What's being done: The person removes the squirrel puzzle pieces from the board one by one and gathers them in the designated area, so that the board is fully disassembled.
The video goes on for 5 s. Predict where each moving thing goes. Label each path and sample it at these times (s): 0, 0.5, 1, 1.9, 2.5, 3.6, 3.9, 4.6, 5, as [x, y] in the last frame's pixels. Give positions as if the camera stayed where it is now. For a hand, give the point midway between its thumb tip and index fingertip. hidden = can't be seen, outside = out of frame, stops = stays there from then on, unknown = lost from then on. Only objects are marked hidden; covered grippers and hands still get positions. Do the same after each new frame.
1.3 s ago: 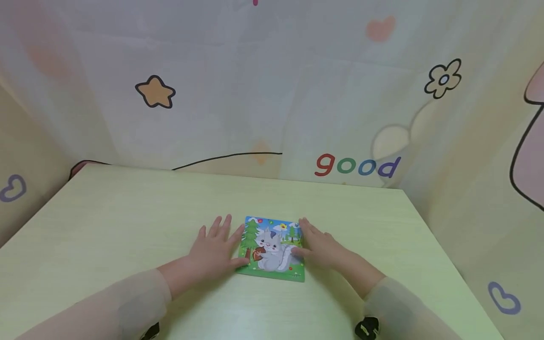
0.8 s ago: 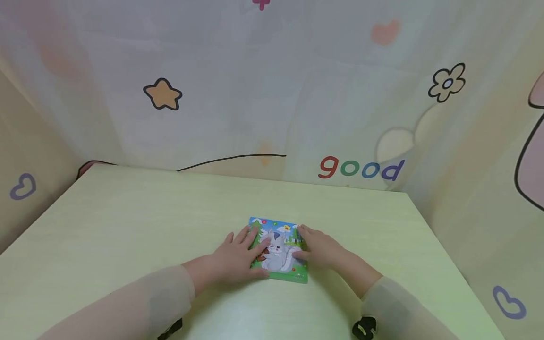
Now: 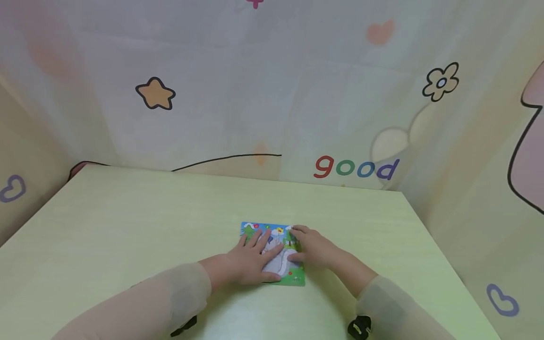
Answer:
puzzle piece with small trees and yellow flower: [289, 238] [289, 238] [291, 238] [291, 237] [290, 237] [290, 236] [293, 234] [309, 235] [316, 237]
right hand: [291, 239] [291, 238] [291, 238] [292, 237] [291, 237] [297, 227] [298, 223] [313, 224] [320, 226]

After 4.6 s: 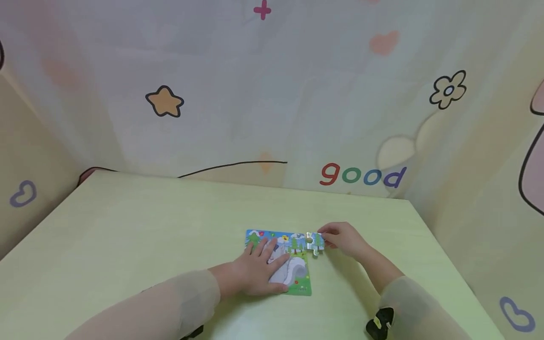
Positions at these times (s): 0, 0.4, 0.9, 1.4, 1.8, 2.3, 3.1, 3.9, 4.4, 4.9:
puzzle piece with small trees and yellow flower: [315, 242] [323, 244] [334, 246] [341, 246] [347, 248] [352, 250] [371, 252] [382, 252] stops
right hand: [319, 232] [327, 233] [337, 234] [344, 235] [350, 236] [354, 237] [372, 240] [382, 239] stops

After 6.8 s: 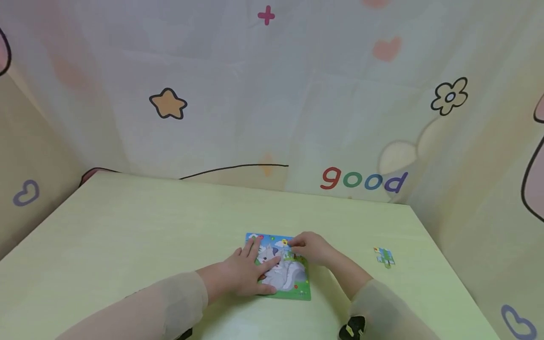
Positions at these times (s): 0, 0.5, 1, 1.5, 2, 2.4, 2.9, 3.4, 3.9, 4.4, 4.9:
puzzle piece with blue sky and squirrel ear: [276, 246] [278, 244] [277, 244] [278, 244] [282, 244] [289, 244] [302, 244] [318, 241] [327, 242] [336, 242] [342, 241]
right hand: [290, 243] [288, 240] [288, 238] [288, 237] [293, 235] [300, 236] [312, 237] [326, 235] [335, 236] [343, 237] [349, 236]

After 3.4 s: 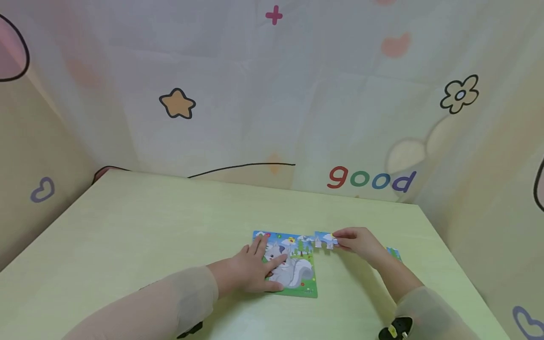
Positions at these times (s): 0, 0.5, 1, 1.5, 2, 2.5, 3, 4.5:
puzzle piece with blue sky and squirrel ear: [325, 240] [334, 240] [343, 241] [349, 240] [354, 245] [358, 248] [361, 248] hidden
right hand: [333, 234] [342, 235] [350, 236] [356, 235] [360, 240] [365, 242] [368, 242] [347, 238]

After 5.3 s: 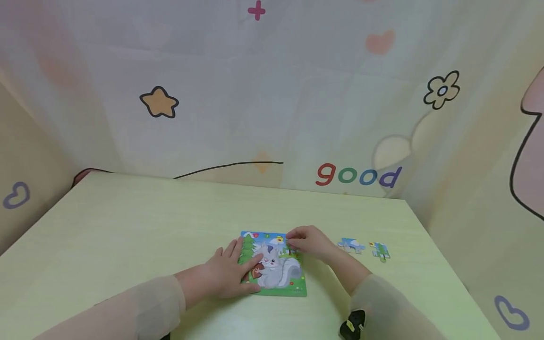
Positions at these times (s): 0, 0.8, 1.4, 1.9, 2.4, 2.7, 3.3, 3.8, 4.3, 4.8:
puzzle piece with large green treetop: [252, 245] [252, 245] [252, 245] [251, 242] [255, 241] [266, 239] [285, 238] [297, 236] [308, 233] [317, 238]
right hand: [288, 236] [269, 238] [265, 236] [263, 231] [267, 230] [274, 228] [291, 226] [304, 225] [314, 223] [321, 227]

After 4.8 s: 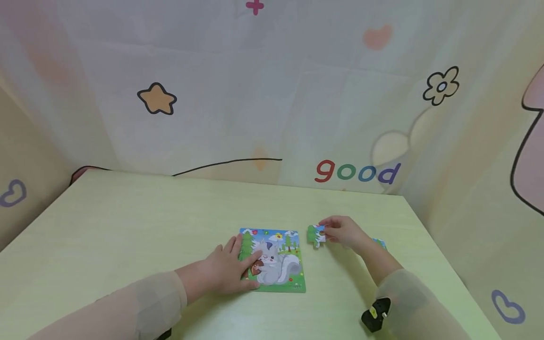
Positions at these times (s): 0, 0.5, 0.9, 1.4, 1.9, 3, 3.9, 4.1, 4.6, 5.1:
right hand: [320, 224] [324, 227] [325, 228] [327, 226] [311, 234] [293, 251] stops

